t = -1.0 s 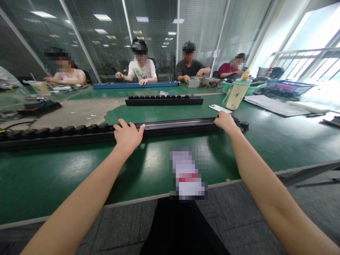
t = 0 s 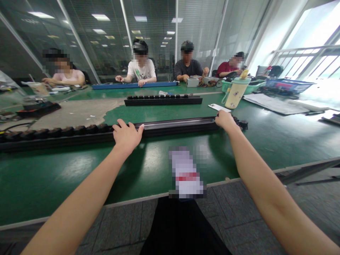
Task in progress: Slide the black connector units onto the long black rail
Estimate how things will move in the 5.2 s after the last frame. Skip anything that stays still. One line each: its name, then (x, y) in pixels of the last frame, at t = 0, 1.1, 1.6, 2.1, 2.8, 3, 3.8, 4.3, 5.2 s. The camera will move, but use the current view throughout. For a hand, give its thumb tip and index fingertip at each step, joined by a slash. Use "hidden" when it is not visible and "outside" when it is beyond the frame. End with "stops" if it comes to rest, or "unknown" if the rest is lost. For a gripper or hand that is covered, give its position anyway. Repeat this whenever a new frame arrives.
black connector unit: (217, 116) (222, 121) (222, 121) hidden hidden hidden hidden hidden hidden
left hand: (141, 126)/(129, 125) (141, 125)/(126, 116) (126, 128)/(122, 124) (124, 128)/(122, 126) (125, 126)/(122, 124) (125, 126)/(122, 124) (129, 126)/(125, 123) (131, 126)/(126, 123) (134, 125)/(129, 123)

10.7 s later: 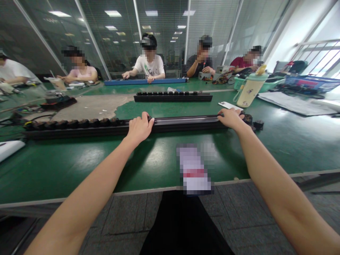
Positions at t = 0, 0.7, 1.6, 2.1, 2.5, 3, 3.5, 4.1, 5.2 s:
black connector unit: (150, 118) (150, 118) (151, 118) (152, 118) (152, 119) (153, 118) (154, 118) (155, 118) (158, 119)
left hand: (152, 120)/(147, 118) (153, 119)/(148, 117) (153, 121)/(149, 119) (154, 121)/(150, 119) (154, 121)/(150, 119) (155, 121)/(150, 120) (155, 121)/(151, 119) (155, 121)/(152, 119) (156, 121)/(154, 119)

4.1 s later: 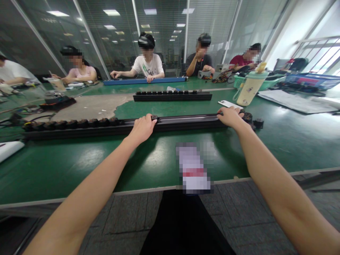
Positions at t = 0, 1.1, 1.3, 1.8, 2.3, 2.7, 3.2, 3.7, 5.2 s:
black connector unit: (154, 118) (157, 118) (157, 118) (159, 119) (160, 119) (160, 119) (161, 119) (162, 119) (167, 119)
left hand: (154, 121)/(151, 119) (155, 121)/(153, 118) (155, 121)/(154, 116) (155, 121)/(155, 114) (155, 121)/(156, 117) (155, 121)/(156, 120) (155, 121)/(157, 121) (153, 122)/(157, 121) (163, 122)/(164, 121)

